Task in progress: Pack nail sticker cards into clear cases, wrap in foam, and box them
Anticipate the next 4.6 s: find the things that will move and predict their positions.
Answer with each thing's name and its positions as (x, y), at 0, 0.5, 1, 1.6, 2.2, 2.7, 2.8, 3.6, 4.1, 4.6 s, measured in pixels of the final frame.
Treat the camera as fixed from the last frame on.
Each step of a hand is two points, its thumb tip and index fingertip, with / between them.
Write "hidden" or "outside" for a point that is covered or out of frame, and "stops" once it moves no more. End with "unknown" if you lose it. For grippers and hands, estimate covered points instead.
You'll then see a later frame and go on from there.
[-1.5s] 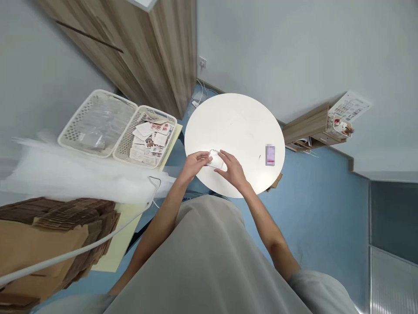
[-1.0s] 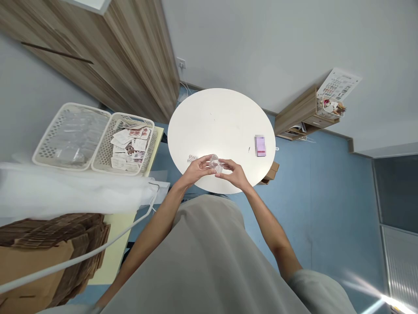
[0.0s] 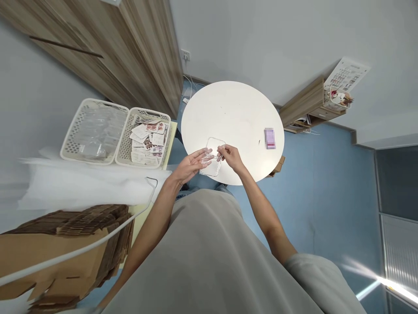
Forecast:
clear plastic hinged case: (212, 158) (186, 156) (168, 171) (195, 156) (216, 154) (216, 155) (217, 154) (218, 154) (218, 158) (218, 160)
pink nail sticker card: (206, 152) (206, 152) (205, 154) (218, 145) (215, 156) (214, 162) (214, 161) (217, 160) stops
left hand: (208, 166)/(211, 149) (184, 164)/(182, 148) (164, 174)/(158, 163) (190, 155)/(191, 149) (210, 151)/(213, 145) (212, 151)/(215, 146) stops
right hand: (218, 145)/(218, 152) (208, 146)/(210, 147) (208, 157)/(210, 150) (221, 145)/(224, 144) (219, 155)/(221, 153) (218, 161)/(218, 158) (218, 160)/(217, 160) (228, 138)/(226, 142) (223, 166)/(226, 161) (224, 165)/(223, 171)

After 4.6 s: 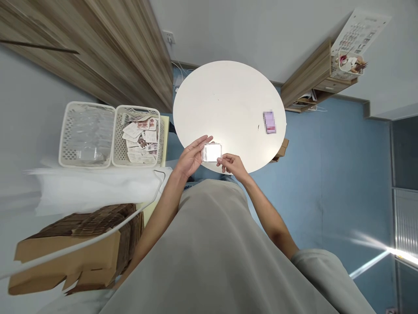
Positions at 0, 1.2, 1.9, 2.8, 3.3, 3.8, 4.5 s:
clear plastic hinged case: (212, 153) (212, 150) (213, 150) (211, 153) (214, 148) (216, 144) (219, 145)
left hand: (206, 143)/(209, 136) (209, 155)/(204, 153) (211, 160)/(210, 147) (208, 162)/(208, 142) (205, 166)/(209, 141) (207, 165)/(211, 141) (211, 163)/(214, 147)
right hand: (217, 158)/(219, 163) (217, 157)/(219, 161) (213, 162)/(217, 138) (219, 158)/(214, 151) (233, 129)/(221, 142) (229, 126)/(221, 137) (232, 130)/(225, 136)

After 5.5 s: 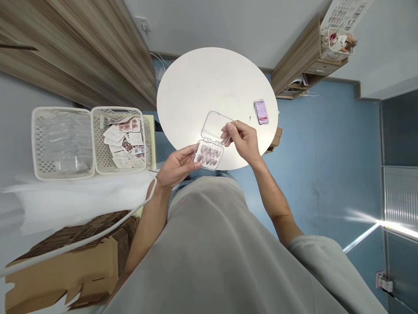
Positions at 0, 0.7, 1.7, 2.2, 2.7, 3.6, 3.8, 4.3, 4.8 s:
clear plastic hinged case: (213, 142) (208, 143) (202, 138) (189, 143) stops
pink nail sticker card: (209, 155) (208, 148) (202, 139) (189, 143) stops
left hand: (204, 166)/(209, 144) (199, 155)/(206, 141) (202, 148)/(201, 131) (184, 144)/(181, 142) (183, 149)/(179, 142) (152, 203)/(146, 203) (128, 227)/(119, 228) (120, 245)/(112, 244) (125, 246)/(118, 240)
right hand: (229, 123)/(222, 132) (224, 135)/(216, 132) (203, 152)/(206, 131) (189, 149)/(196, 152) unknown

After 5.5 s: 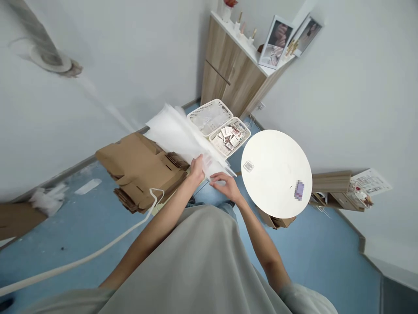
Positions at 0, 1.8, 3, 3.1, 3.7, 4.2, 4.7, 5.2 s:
clear plastic hinged case: (248, 166) (248, 166) (255, 169) (259, 175) (258, 182) stops
pink nail sticker card: (248, 166) (248, 166) (255, 169) (259, 175) (258, 182) hidden hidden hidden
white foam wrapping sheet: (186, 142) (269, 168) (268, 171) (267, 171) (267, 170) (263, 166) (260, 167) (259, 166)
left hand: (205, 152)/(206, 154) (267, 179)/(264, 177) (252, 172)/(256, 168) (255, 177)/(260, 174) (254, 184)/(260, 180) (255, 178)/(252, 178) (251, 179)/(249, 180) (251, 178)/(249, 179)
right hand: (210, 183)/(212, 184) (278, 184)/(277, 188) (269, 198)/(268, 199) (268, 198)/(267, 199) (264, 193)/(262, 193) (252, 184)/(250, 185) (260, 187)/(260, 188) (257, 185)/(256, 187)

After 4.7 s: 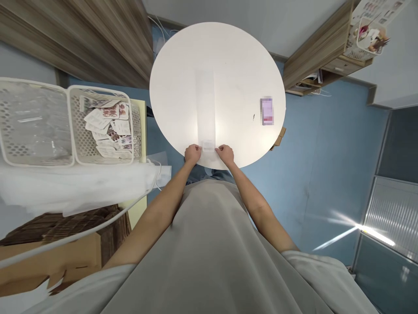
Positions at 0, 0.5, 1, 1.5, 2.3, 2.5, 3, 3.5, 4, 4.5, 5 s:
white foam wrapping sheet: (206, 118) (205, 117) (206, 117) (207, 120) (206, 114) (205, 112) (206, 110) (208, 116) (206, 127) (205, 128) (207, 136)
left hand: (200, 147)/(200, 148) (199, 147)/(199, 148) (201, 150)/(209, 143) (206, 160)/(209, 144) (202, 133)/(201, 140) (201, 135)/(199, 135) (203, 135)/(203, 127) (204, 146)/(208, 134) (208, 147)/(204, 148) (203, 142)/(199, 134) (206, 160)/(209, 146)
right hand: (216, 149)/(217, 150) (211, 149)/(213, 150) (213, 149)/(216, 148) (213, 145)/(217, 148) (213, 137)/(213, 137) (212, 136)/(213, 136) (212, 133)/(207, 132) (212, 146)/(208, 137) (214, 148)/(214, 146) (214, 140)/(215, 136) (214, 156)/(208, 147)

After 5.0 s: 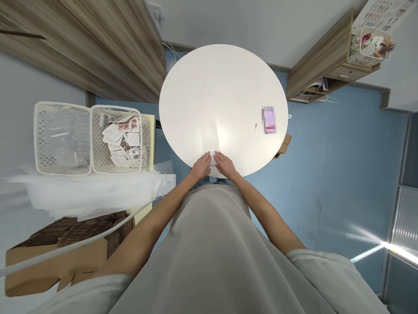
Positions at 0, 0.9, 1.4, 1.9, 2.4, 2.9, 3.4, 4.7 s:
white foam wrapping sheet: (210, 145) (210, 140) (211, 148) (210, 145) (206, 145) (209, 150) (184, 144) (168, 169)
left hand: (209, 169)/(213, 155) (209, 150)/(204, 146) (212, 164)/(213, 153) (211, 152)/(209, 153) (207, 149)/(201, 148) (209, 156)/(206, 154) (182, 149)/(182, 146) (107, 254)/(99, 255)
right hand: (218, 164)/(212, 155) (217, 147)/(218, 144) (218, 163)/(213, 153) (217, 153)/(216, 153) (215, 145)/(209, 142) (215, 158)/(218, 153) (192, 149)/(196, 145) (160, 213)/(161, 209)

